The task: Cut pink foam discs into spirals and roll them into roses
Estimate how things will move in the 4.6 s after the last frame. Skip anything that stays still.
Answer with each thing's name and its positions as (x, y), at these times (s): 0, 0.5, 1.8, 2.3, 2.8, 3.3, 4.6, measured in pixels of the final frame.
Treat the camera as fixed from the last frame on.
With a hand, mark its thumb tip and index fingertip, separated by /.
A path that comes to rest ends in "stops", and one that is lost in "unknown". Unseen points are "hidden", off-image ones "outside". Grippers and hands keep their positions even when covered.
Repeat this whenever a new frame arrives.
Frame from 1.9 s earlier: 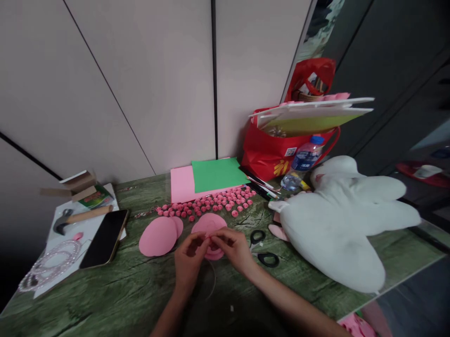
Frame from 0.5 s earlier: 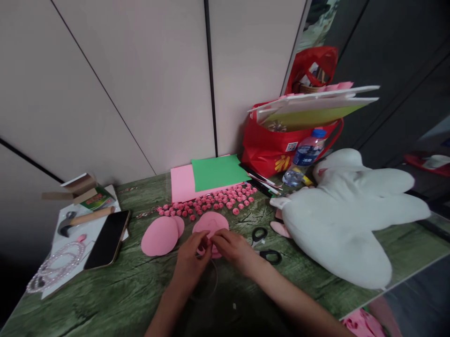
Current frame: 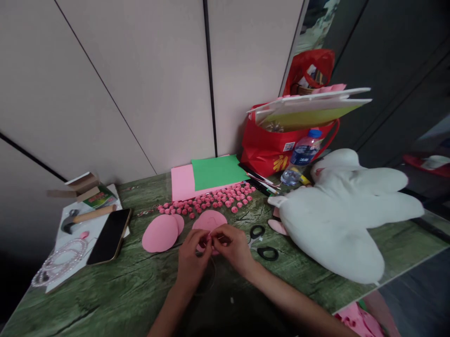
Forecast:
small rolled pink foam rose: (211, 238) (210, 239) (210, 243) (210, 243) (208, 242) (209, 240) (200, 246)
left hand: (210, 241)/(212, 236) (209, 241)/(211, 240) (209, 245)/(211, 240) (209, 243)/(213, 240) (208, 243)/(210, 234) (210, 242)/(210, 231) (199, 246)/(200, 239)
right hand: (214, 238)/(210, 238) (213, 238)/(208, 238) (213, 243)/(208, 244) (212, 242)/(207, 243) (212, 243)/(210, 244) (212, 243)/(210, 243) (205, 257)/(203, 252)

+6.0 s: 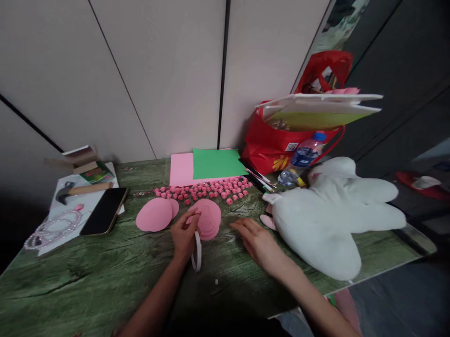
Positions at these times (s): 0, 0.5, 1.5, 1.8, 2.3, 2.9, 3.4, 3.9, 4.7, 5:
small rolled pink foam rose: (195, 215) (192, 217) (192, 218) (192, 218) (192, 218) (193, 217) (193, 219) (198, 219) (200, 221) (202, 222)
black-handled scissors: hidden (240, 231) (215, 250) (211, 253) (212, 248) (208, 250) (207, 252) (223, 246) (247, 236) (245, 230)
left hand: (199, 216)/(197, 209) (197, 216)/(195, 209) (198, 216)/(197, 210) (198, 217)/(197, 211) (198, 217)/(196, 211) (199, 218)/(197, 211) (200, 218)/(198, 210) (203, 221)/(203, 214) (202, 223)/(205, 217) (203, 224)/(206, 217)
right hand: (246, 240)/(228, 228) (251, 236)/(237, 223) (216, 266)/(204, 238) (218, 267)/(203, 243) (219, 262)/(207, 239) (214, 269)/(207, 246) (215, 268)/(208, 246) unknown

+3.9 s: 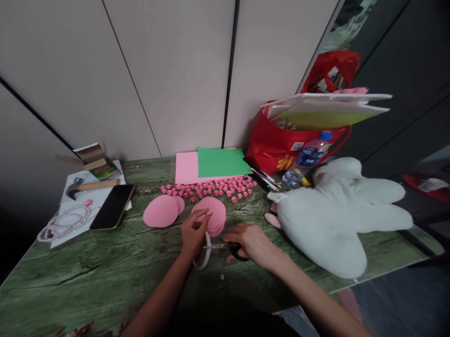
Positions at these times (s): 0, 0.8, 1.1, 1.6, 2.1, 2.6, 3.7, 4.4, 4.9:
small rolled pink foam rose: (205, 215) (206, 217) (208, 218) (211, 219) (218, 224) (219, 224) stops
black-handled scissors: (235, 237) (255, 229) (259, 224) stops
small snippet of white tape: hidden (242, 238) (241, 238) (240, 237) (237, 227) (231, 223) hidden hidden hidden
left hand: (210, 217)/(209, 211) (208, 219)/(211, 213) (209, 220)/(212, 214) (211, 221)/(215, 215) (219, 224)/(220, 219) (219, 224)/(221, 219) (222, 227)/(222, 222) stops

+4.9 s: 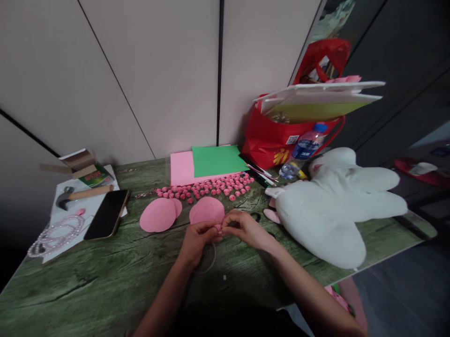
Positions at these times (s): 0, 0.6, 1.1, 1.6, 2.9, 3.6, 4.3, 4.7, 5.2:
small rolled pink foam rose: (219, 228) (213, 223) (211, 221) (212, 222) (212, 222) (207, 219) (214, 221) stops
left hand: (220, 229)/(220, 225) (215, 224)/(215, 218) (212, 223)/(211, 217) (213, 222)/(214, 218) (214, 223)/(213, 219) (208, 221)/(207, 215) (214, 224)/(214, 219) stops
right hand: (221, 230)/(223, 232) (216, 225)/(217, 224) (214, 221)/(218, 222) (214, 222)/(213, 225) (215, 221)/(215, 227) (217, 227)/(226, 232) (217, 221)/(217, 224) (217, 223)/(216, 221) (214, 227)/(209, 222)

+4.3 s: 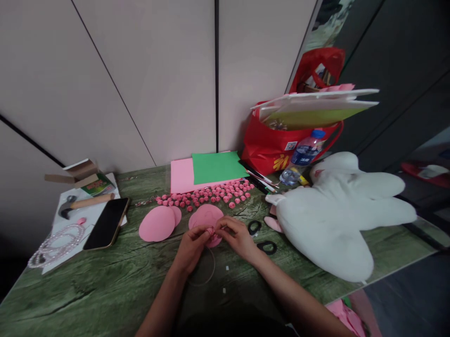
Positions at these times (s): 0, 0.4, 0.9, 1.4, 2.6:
small rolled pink foam rose: (212, 230) (213, 232) (211, 233) (211, 236) (175, 194)
left hand: (213, 233)/(213, 229) (214, 235)/(215, 229) (213, 234)/(214, 229) (213, 236)/(214, 231) (167, 225)/(168, 222)
right hand: (216, 231)/(216, 233) (216, 233)/(215, 231) (213, 237)/(208, 231) (214, 234)/(208, 232) (173, 194)/(174, 194)

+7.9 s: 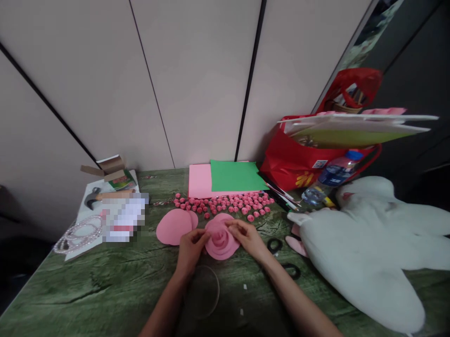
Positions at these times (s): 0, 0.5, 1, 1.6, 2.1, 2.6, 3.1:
spiral-cut pink foam disc: (220, 240) (219, 237) (217, 236) (222, 231) (222, 228) (215, 226) (216, 230)
left hand: (213, 234)/(213, 236) (208, 233)/(207, 233) (205, 228)/(207, 234) (210, 231)/(211, 232) (216, 235)/(214, 232) (202, 226)/(205, 228) (203, 227)/(205, 226)

